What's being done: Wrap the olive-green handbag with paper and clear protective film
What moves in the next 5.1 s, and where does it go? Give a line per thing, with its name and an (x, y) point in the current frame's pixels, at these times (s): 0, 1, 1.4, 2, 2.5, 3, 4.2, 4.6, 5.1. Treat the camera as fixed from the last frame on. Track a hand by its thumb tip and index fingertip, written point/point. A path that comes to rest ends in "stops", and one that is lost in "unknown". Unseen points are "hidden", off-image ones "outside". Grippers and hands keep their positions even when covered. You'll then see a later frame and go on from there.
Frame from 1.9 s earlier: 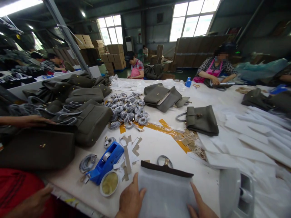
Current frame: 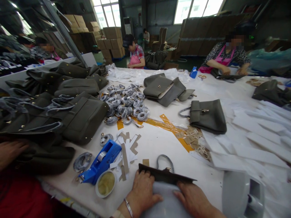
olive-green handbag: (165, 185) (165, 184) (166, 185) (167, 199) (164, 205) (164, 204) stops
white wrapping paper sheet: (165, 200) (164, 197) (163, 197) (173, 208) (161, 211) (164, 217) stops
left hand: (164, 199)/(154, 181) (155, 182)/(145, 172) (156, 192)/(155, 174) outside/(165, 186) outside/(158, 201) outside/(160, 211) outside/(161, 208) outside/(160, 212) outside/(160, 213)
right hand: (175, 190)/(177, 190) (182, 202)/(176, 190) (169, 197)/(163, 180) (165, 176)/(164, 171) outside/(161, 208) outside/(163, 216) outside/(163, 207) outside/(163, 211) outside/(164, 214)

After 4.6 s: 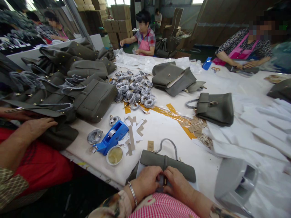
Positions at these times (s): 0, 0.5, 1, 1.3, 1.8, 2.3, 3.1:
olive-green handbag: (165, 172) (164, 172) (164, 172) (165, 171) (147, 165) (162, 169) (164, 178)
left hand: (159, 187)/(161, 180) (157, 187)/(160, 180) (159, 186)/(159, 181) (162, 188)/(162, 179) (147, 171)/(146, 164) (154, 174)/(151, 167) (150, 197)/(158, 182)

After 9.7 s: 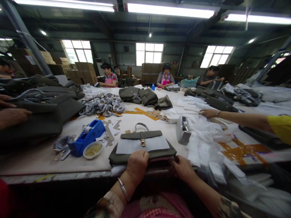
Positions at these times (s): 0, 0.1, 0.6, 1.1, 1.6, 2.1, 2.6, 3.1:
white foam film strip: (145, 167) (124, 172) stops
left hand: (147, 159)/(147, 158) (146, 158)/(147, 158) (147, 158)/(148, 157) (161, 159)/(156, 146) (161, 155)/(161, 151) (161, 156)/(161, 151) (160, 158)/(161, 151) (159, 159)/(161, 152)
right hand: (169, 159)/(173, 162) (173, 159)/(176, 159) (172, 156)/(169, 156) (174, 157)/(170, 159) (173, 158)/(169, 159) (169, 157)/(160, 151) (174, 156)/(173, 148) (166, 151)/(169, 156)

